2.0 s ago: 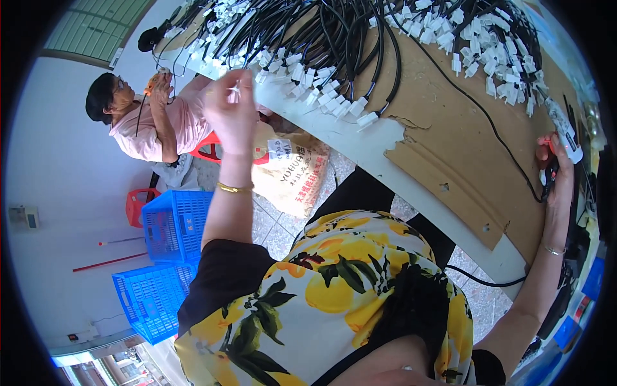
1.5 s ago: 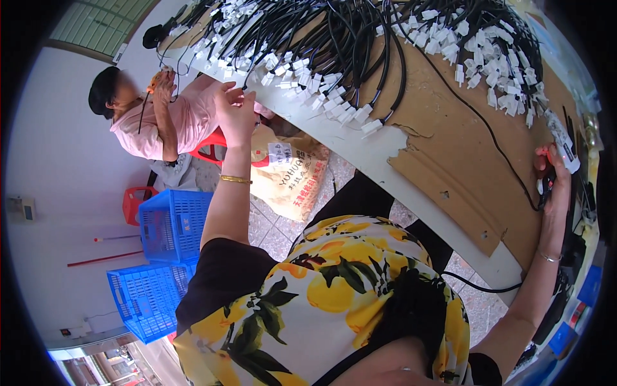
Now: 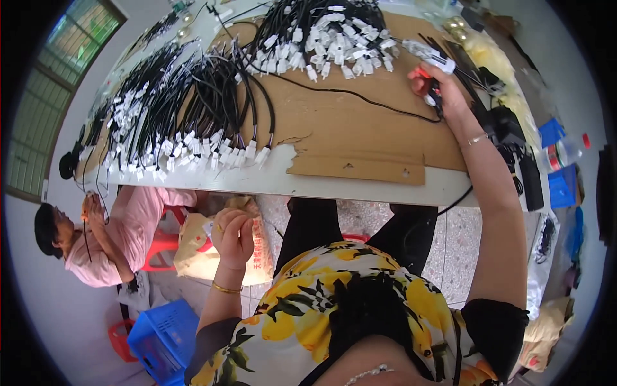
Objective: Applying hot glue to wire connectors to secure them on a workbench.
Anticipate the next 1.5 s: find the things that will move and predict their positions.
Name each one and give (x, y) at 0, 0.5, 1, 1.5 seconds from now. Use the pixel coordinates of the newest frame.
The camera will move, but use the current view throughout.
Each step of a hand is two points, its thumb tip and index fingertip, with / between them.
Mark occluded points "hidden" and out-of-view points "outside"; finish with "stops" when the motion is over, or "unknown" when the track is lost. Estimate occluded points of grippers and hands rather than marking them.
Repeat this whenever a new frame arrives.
small white plastic connector: (209, 228) (210, 137) (227, 42) outside
left hand: (247, 217)/(244, 217) (234, 89)/(229, 86) (302, 33)/(283, 33) outside

